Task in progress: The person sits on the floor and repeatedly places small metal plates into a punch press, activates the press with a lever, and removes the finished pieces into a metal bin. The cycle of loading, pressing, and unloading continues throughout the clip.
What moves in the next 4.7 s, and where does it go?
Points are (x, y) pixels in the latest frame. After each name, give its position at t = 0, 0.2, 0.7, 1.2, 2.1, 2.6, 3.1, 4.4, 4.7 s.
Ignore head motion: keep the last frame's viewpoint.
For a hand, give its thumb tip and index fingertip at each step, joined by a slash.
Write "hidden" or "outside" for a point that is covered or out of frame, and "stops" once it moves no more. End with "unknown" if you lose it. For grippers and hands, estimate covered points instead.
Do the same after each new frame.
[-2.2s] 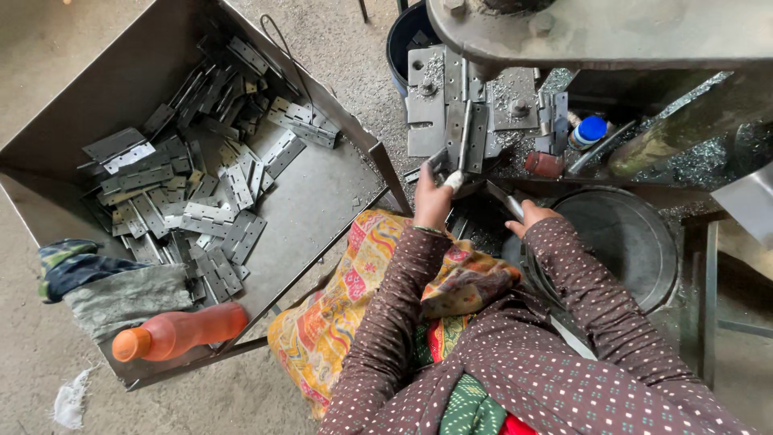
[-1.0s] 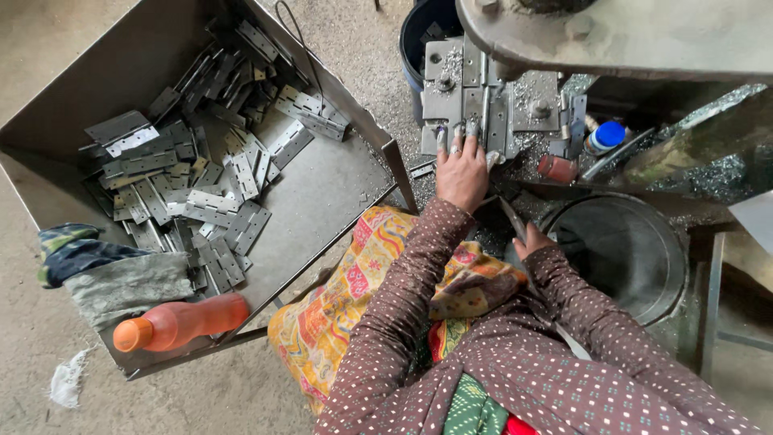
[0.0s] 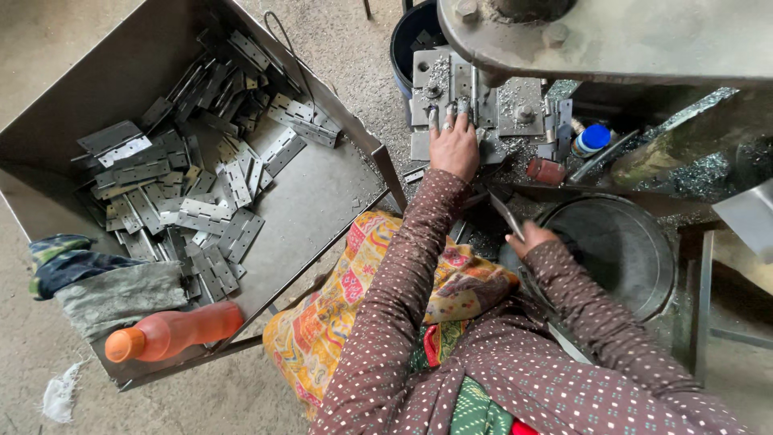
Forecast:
steel hinge: (472, 94) (472, 93) (469, 85) (478, 125) (454, 121) (473, 122) (474, 120) (472, 88) (472, 89)
left hand: (470, 136)/(468, 130) (467, 143)/(465, 135) (460, 119)/(459, 116) (469, 174)/(467, 159) (432, 138)/(429, 109) (469, 162)/(463, 144) (467, 159)/(462, 144) (468, 137)/(466, 133) (468, 137)/(468, 129)

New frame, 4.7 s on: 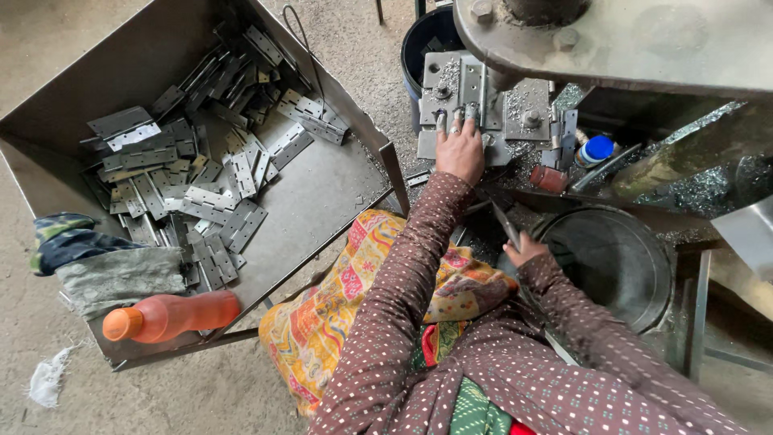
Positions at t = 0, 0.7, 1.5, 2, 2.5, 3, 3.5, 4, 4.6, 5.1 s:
metal press lever: (506, 225) (503, 227) (545, 179) (552, 157) (566, 164) (571, 198) (573, 195) (527, 193) (513, 203) (506, 231)
steel hinge: (481, 94) (479, 86) (480, 78) stops
steel hinge: (214, 260) (214, 260) (214, 260) (214, 260) (214, 260) (214, 260) (210, 249) (369, 192) (481, 133) (481, 126)
left hand: (474, 142)/(474, 135) (469, 123)/(469, 118) (316, 293)/(331, 302) (353, 252)/(356, 242) (332, 238)/(325, 230) (233, 255)/(212, 247) (240, 252)/(229, 253) (367, 195)/(357, 173) (481, 166)/(472, 151) (473, 160)/(468, 144)
right hand: (502, 240)/(518, 233) (502, 245)/(520, 235) (550, 200)/(565, 181) (568, 178)/(594, 165) (581, 186)/(607, 180) (586, 220)/(607, 218) (587, 220)/(611, 213) (535, 217)/(555, 218) (512, 224)/(535, 218) (506, 245)/(521, 237)

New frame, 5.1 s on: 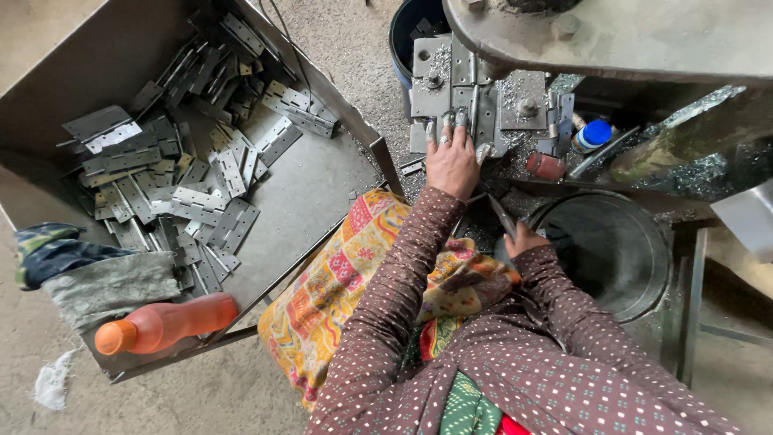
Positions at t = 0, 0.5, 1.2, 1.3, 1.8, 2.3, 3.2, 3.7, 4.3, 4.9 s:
metal press lever: (502, 217) (509, 203) (503, 213) (502, 215) (504, 213) (506, 200) stops
steel hinge: (475, 115) (473, 99) (475, 84) (475, 83) (471, 79) (476, 99) (457, 127) (476, 119) (474, 114) (470, 115)
left hand: (468, 148)/(462, 132) (470, 133)/(464, 119) (471, 124)/(468, 122) (471, 122)/(468, 119) (463, 107)/(463, 104) (471, 140)/(468, 133) (452, 140)/(448, 118) (482, 147)/(467, 128) (469, 143)/(462, 129) (470, 144)/(460, 133)

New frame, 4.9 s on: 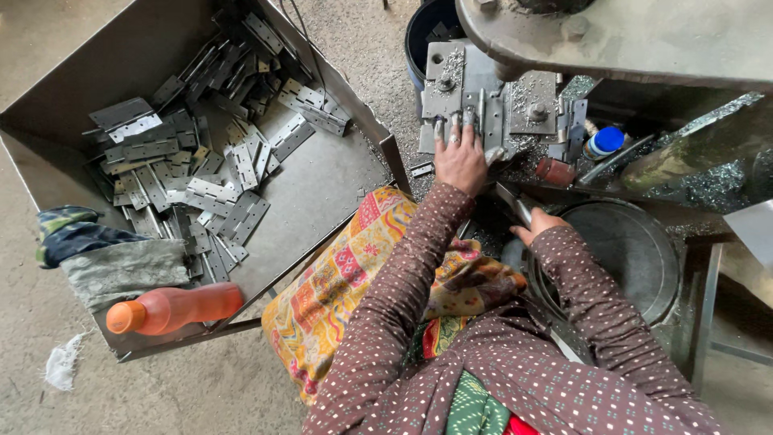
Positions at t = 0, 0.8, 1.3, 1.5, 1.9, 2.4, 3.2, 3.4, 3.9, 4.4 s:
metal press lever: (516, 205) (509, 220) (510, 220) (510, 220) (512, 218) (519, 206) (565, 183) (575, 181) (569, 185) (526, 201)
steel hinge: (481, 118) (485, 114) (484, 98) (483, 98) (487, 84) (484, 76) (484, 65) stops
steel hinge: (245, 217) (245, 217) (245, 217) (245, 217) (245, 217) (245, 217) (245, 217) (245, 217) (274, 224) (339, 152)
left hand: (480, 147)/(471, 136) (477, 153)/(472, 135) (478, 136)/(473, 120) (476, 141)/(472, 129) (482, 123)/(478, 112) (478, 117)/(475, 108) (313, 199)/(298, 182) (253, 213)/(234, 200) (277, 217)/(266, 215) (329, 177)/(331, 164)
right hand: (513, 231)/(537, 222) (505, 237)/(523, 227) (513, 239)/(530, 233) (509, 240)/(526, 233) (511, 236)/(531, 229) (516, 230)/(539, 224) (562, 210)/(582, 211) (568, 206)/(589, 206) (565, 211)/(584, 210) (525, 224)/(547, 218)

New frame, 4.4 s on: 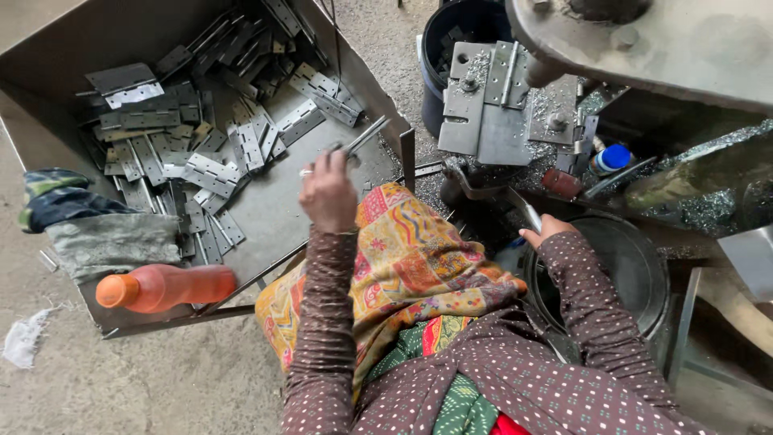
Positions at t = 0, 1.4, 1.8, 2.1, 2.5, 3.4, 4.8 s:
metal press lever: (525, 210) (514, 219) (507, 225) (517, 216) (509, 227) (516, 215) (518, 218)
steel hinge: (362, 139) (502, 121) (502, 108) (506, 101) (507, 93) (506, 101) (504, 128)
left hand: (339, 166)/(343, 154) (488, 158)/(484, 148) (487, 147)/(484, 137) (489, 144)/(489, 135) (488, 138)/(488, 128) (492, 148)/(489, 145) (508, 159)/(493, 143)
right hand: (522, 233)/(544, 229) (509, 241)/(527, 236) (503, 243)/(521, 238) (513, 240)/(534, 236) (503, 246)/(519, 240) (513, 238)/(534, 235) (515, 240)/(535, 234)

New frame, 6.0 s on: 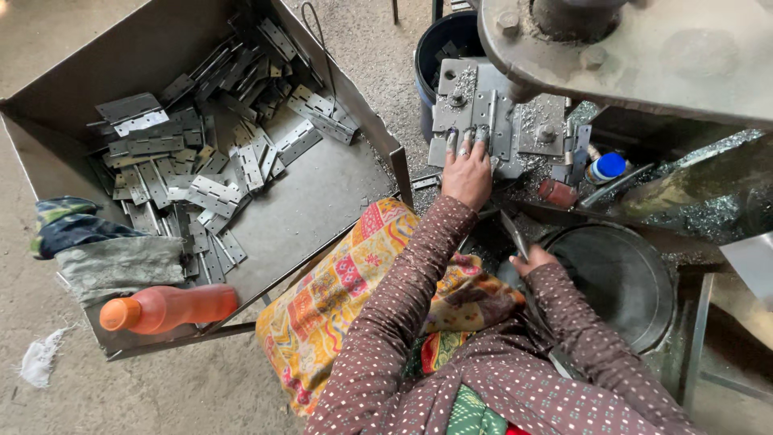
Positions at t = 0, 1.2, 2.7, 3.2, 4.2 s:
metal press lever: (515, 236) (527, 229) (534, 221) (517, 224) (510, 239)
steel hinge: (492, 123) (496, 89) stops
steel hinge: hidden hidden (394, 208) (490, 159) (491, 138)
left hand: (484, 165)/(481, 157) (504, 148)/(494, 133) (369, 231)/(365, 212) (480, 213)/(466, 182) (480, 179)/(477, 168)
right hand: (509, 255)/(527, 250) (518, 252)/(532, 245) (530, 245)/(554, 238) (514, 246)/(537, 237) (505, 258)/(526, 241)

